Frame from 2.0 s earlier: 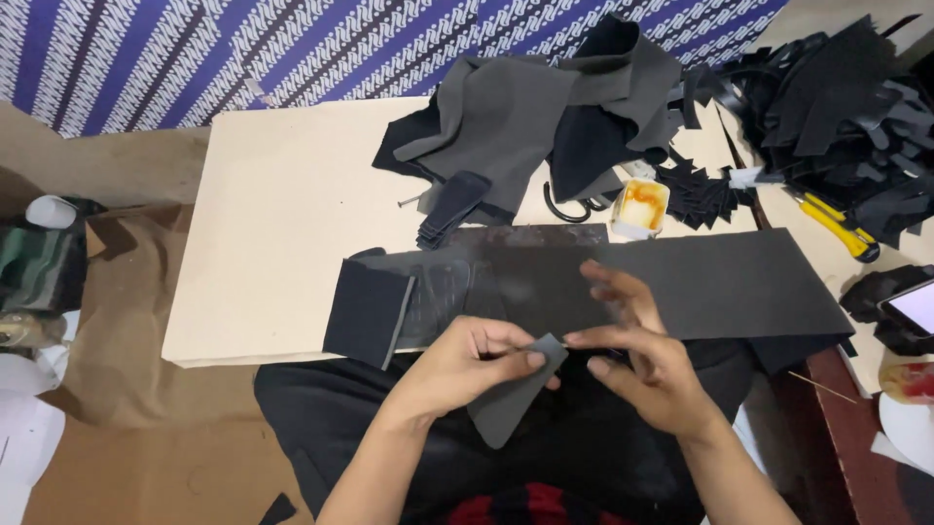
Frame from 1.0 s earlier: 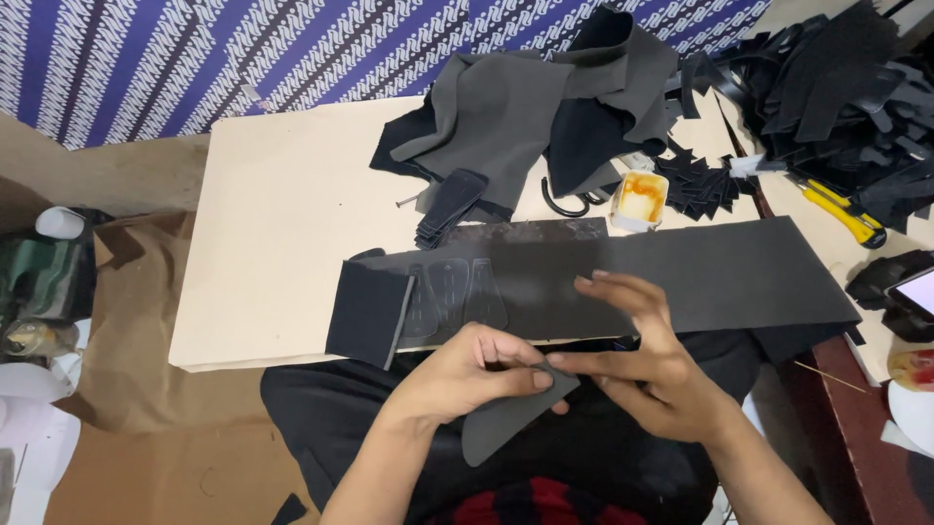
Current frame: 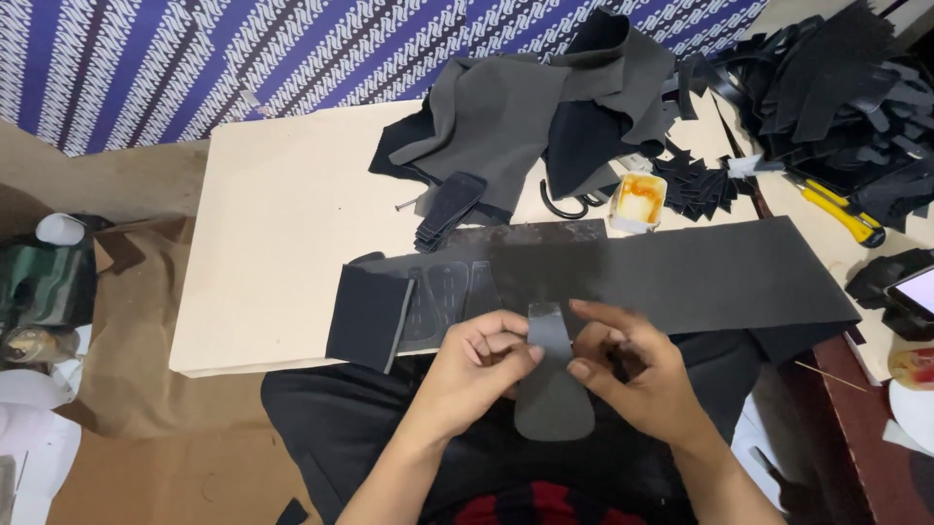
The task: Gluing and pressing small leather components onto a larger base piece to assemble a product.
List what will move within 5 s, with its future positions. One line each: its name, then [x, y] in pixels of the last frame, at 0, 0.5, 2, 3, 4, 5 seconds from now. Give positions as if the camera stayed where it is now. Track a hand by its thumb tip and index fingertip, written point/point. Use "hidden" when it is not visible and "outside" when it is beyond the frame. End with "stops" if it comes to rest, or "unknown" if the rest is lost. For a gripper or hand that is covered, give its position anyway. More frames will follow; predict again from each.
small tapered leather piece: [552, 379] [552, 389] [536, 357] [512, 312] [544, 348] [519, 326]
left hand: [540, 350]/[534, 347] [543, 352]/[547, 353] [532, 334]/[551, 335] [528, 324]/[527, 318] [544, 369]/[540, 314] [536, 307]/[535, 302]
right hand: [573, 364]/[574, 307] [566, 365]/[557, 329] [574, 387]/[553, 347] [550, 389]/[548, 338] [567, 353]/[580, 262] [640, 213]/[655, 230]

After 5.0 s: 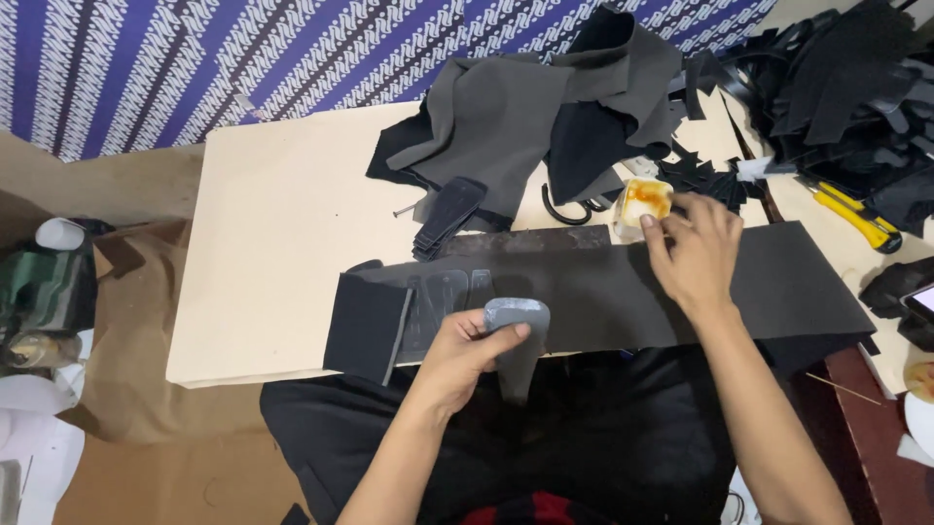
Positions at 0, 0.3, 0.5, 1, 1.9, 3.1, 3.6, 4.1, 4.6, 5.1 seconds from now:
small tapered leather piece: [518, 344] [531, 365] [531, 375] [520, 353] [512, 333] [560, 384] [525, 302] [515, 299] stops
left hand: [536, 325]/[535, 319] [557, 346]/[557, 330] [550, 354]/[552, 338] [519, 324]/[528, 314] [525, 334]/[530, 325] [564, 379]/[568, 374] [475, 340]/[492, 322] [486, 343]/[496, 325] [503, 347]/[514, 316] [510, 348]/[517, 320]
right hand: [645, 221]/[661, 237] [593, 332]/[568, 320] [581, 343]/[554, 335] [564, 385]/[546, 358] [578, 368]/[540, 344] [565, 360]/[542, 288] [536, 289]/[538, 229] [526, 285]/[534, 230] stops

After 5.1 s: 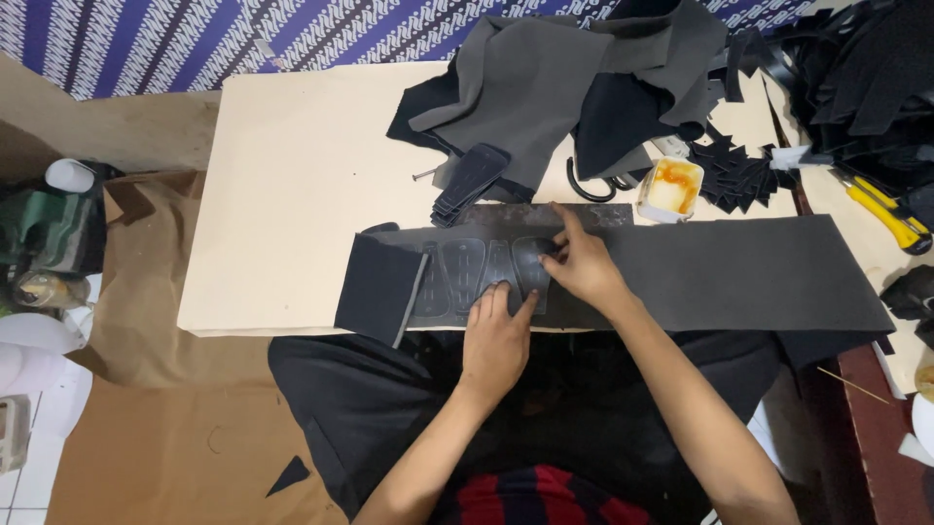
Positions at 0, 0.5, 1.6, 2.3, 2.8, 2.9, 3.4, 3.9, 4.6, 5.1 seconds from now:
left hand: [525, 322]/[534, 295] [534, 330]/[539, 300] [462, 310]/[478, 279] [429, 301]/[425, 278] [492, 297]/[495, 262] [519, 296]/[517, 261] [551, 287]/[553, 247] [552, 289]/[556, 248] [574, 339]/[553, 289] [428, 299]/[428, 283]
right hand: [545, 261]/[557, 205] [542, 256]/[555, 203] [486, 263]/[515, 198] [464, 290]/[495, 216] [514, 272]/[532, 217] [535, 269]/[548, 215] [579, 262]/[557, 237] [578, 253]/[586, 213] [520, 248]/[537, 196] [470, 299]/[483, 228]

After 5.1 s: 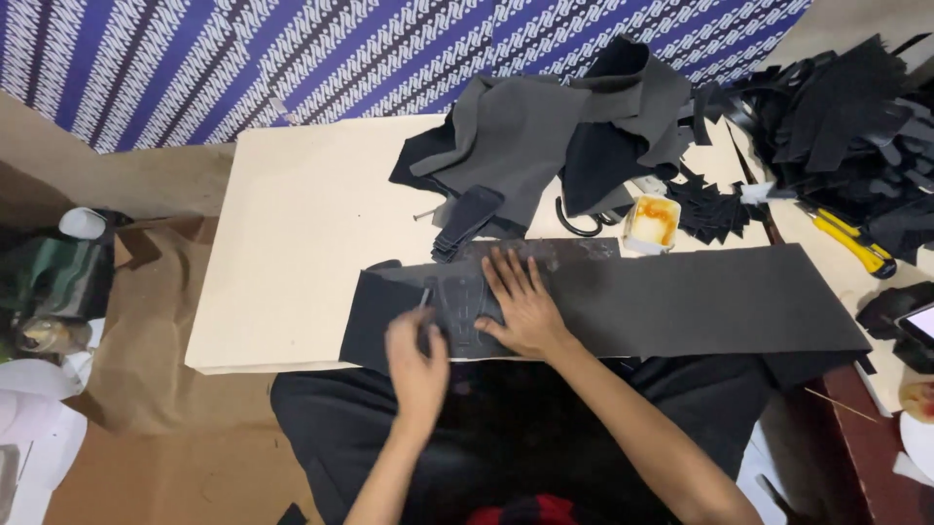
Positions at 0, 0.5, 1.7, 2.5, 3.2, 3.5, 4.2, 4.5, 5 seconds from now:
small tapered leather piece: hidden hidden [388, 286] [388, 286] [388, 286] [388, 286] [383, 282] [374, 275] [442, 302]
long dark gray base strip: [603, 306] [605, 303] [614, 311] [614, 310] [609, 302] [625, 307] stops
left hand: [431, 327]/[431, 312] [428, 319]/[380, 293] [415, 301]/[412, 288] [482, 340]/[463, 306] [467, 309]/[438, 299] [481, 311]/[446, 296] [402, 289]/[363, 287] [387, 292]/[361, 286] [436, 318]/[447, 301]
right hand: [470, 327]/[481, 260] [623, 318]/[670, 282] [628, 310]/[651, 290] [628, 309]/[650, 291] [614, 305]/[645, 283] [516, 318]/[546, 280] [538, 307]/[559, 281] [628, 277]/[647, 265] [624, 233]/[644, 227]

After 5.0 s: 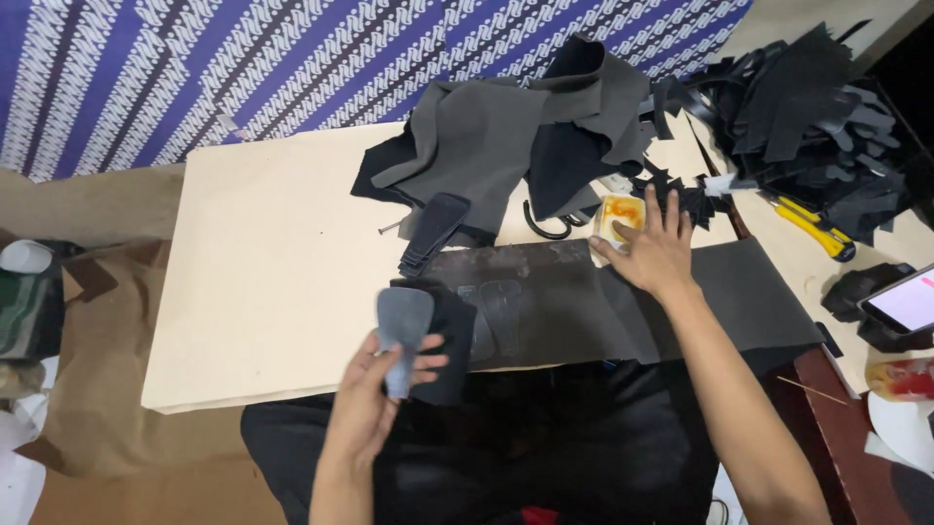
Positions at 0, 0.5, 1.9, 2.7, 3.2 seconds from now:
small tapered leather piece: [403, 332] [470, 343] [524, 341] [488, 393] [493, 432]
left hand: [401, 344]/[413, 324] [448, 362]/[483, 331] [522, 366]/[496, 319] [492, 365]/[501, 348] [514, 389]/[528, 369]
right hand: [592, 238]/[612, 229] [621, 233]/[626, 234] [554, 315]/[606, 225] [525, 445]/[537, 381] [573, 394]/[559, 379]

